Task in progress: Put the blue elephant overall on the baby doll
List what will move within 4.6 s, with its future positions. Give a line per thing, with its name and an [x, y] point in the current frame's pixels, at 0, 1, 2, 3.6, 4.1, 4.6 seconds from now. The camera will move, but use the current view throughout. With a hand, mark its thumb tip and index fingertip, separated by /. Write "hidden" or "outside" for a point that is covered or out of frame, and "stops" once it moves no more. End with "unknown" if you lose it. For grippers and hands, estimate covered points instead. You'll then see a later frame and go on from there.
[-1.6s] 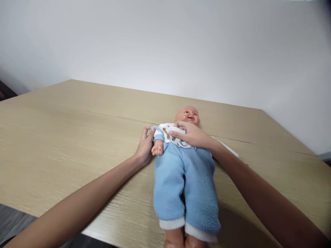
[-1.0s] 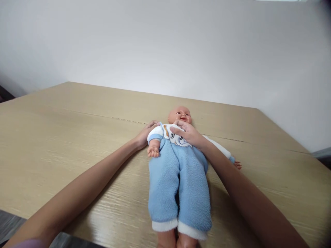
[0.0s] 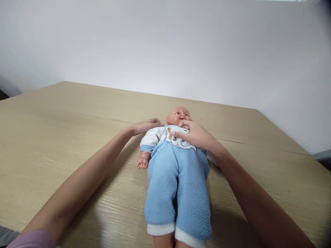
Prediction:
blue elephant overall: [178, 178] [178, 180] [178, 182] [172, 181] stops
left hand: [166, 128]/[163, 127] [176, 129]/[179, 126] [211, 144]/[213, 140] [195, 132]/[196, 129] [194, 134]/[195, 133] [197, 134]/[195, 133]
right hand: [170, 133]/[178, 133] [218, 168]/[220, 153] [209, 140]/[202, 141] unknown

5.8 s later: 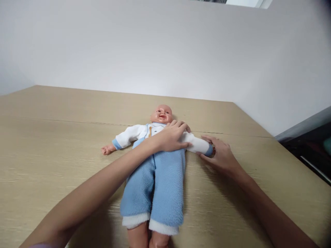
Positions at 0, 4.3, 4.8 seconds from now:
right hand: [200, 151]/[201, 139] [183, 158]/[193, 165] [183, 160]/[189, 165]

